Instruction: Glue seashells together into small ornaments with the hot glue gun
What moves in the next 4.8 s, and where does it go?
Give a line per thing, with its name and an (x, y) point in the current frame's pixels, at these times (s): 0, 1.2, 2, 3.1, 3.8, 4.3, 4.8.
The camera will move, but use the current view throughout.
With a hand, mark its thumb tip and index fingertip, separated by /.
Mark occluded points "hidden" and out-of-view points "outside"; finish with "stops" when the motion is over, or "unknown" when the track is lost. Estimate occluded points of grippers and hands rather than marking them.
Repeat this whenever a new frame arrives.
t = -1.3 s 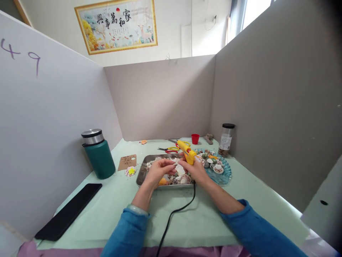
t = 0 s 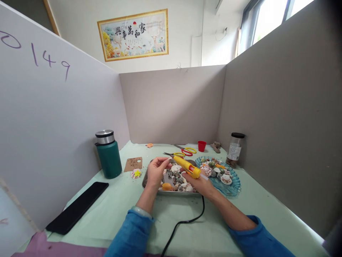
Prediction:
yellow hot glue gun: (187, 167) (188, 167) (185, 170) (183, 172) (184, 172) (183, 174) (185, 170)

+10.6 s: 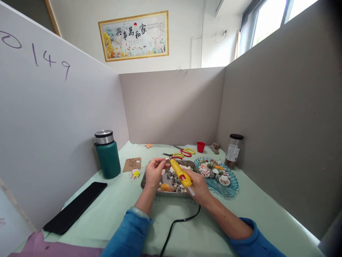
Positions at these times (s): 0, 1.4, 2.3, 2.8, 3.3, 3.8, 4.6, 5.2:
yellow hot glue gun: (181, 173) (180, 175) (188, 169) (176, 185) stops
left hand: (166, 160)/(165, 160) (167, 161)/(165, 160) (164, 158)/(162, 159) (163, 158)/(161, 159) (164, 159)/(162, 159) (169, 162)/(167, 161) (168, 164)/(168, 162) (169, 165)/(171, 164)
right hand: (183, 178)/(179, 175) (183, 180)/(177, 174) (186, 174)/(186, 168) (180, 176)/(177, 178) (178, 172)/(175, 170) (177, 166)/(176, 162) (176, 165)/(176, 160) (179, 167)/(176, 160)

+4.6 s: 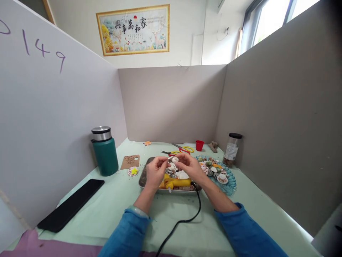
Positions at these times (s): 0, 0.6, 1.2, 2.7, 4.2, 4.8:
left hand: (167, 162)/(167, 160) (168, 163)/(170, 162) (169, 164)/(171, 163) (171, 162)/(171, 160) (171, 162)/(170, 161) (175, 167)/(173, 160)

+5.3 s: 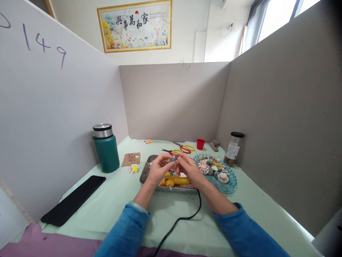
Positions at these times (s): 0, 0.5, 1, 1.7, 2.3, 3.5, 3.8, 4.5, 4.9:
yellow hot glue gun: (175, 181) (175, 181) (175, 181) (175, 181) (175, 181) (175, 181) (174, 180) (193, 154) (194, 153)
small grey-white seashell: (174, 159) (173, 158) (174, 159) (174, 158) (191, 151) hidden hidden hidden hidden
left hand: (174, 163)/(172, 159) (174, 162)/(172, 158) (174, 162)/(172, 158) (175, 164)/(173, 158) (175, 161)/(173, 156) (168, 156)/(166, 159) (154, 150)/(156, 158) (157, 173)/(160, 174) (159, 171)/(159, 174)
right hand: (179, 158)/(173, 156) (176, 161)/(174, 157) (176, 163)/(173, 155) (177, 162)/(175, 159) (196, 154)/(194, 153) (220, 158)/(218, 161) (181, 182)/(179, 177) (187, 159)/(184, 160) (187, 159)/(185, 162)

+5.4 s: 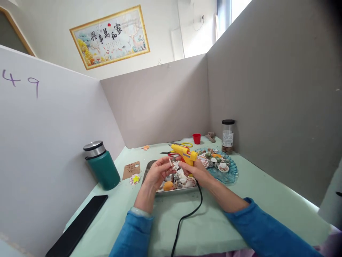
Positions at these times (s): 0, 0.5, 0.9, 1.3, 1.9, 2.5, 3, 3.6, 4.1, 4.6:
yellow hot glue gun: (185, 153) (185, 153) (185, 153) (184, 154) (182, 156) (184, 155) (182, 155) (188, 152) (184, 153) (177, 166)
small metal clip: (171, 163) (172, 164) (173, 164) (162, 165) hidden hidden (176, 167) (179, 168) (170, 160) (162, 158)
left hand: (172, 164)/(171, 159) (172, 165)/(171, 164) (174, 166)/(173, 165) (162, 167)/(163, 168) (149, 181)/(153, 184) (177, 173)/(175, 172) (179, 171)/(176, 171) (179, 169)/(178, 168) (169, 163)/(170, 163) (160, 160)/(161, 159)

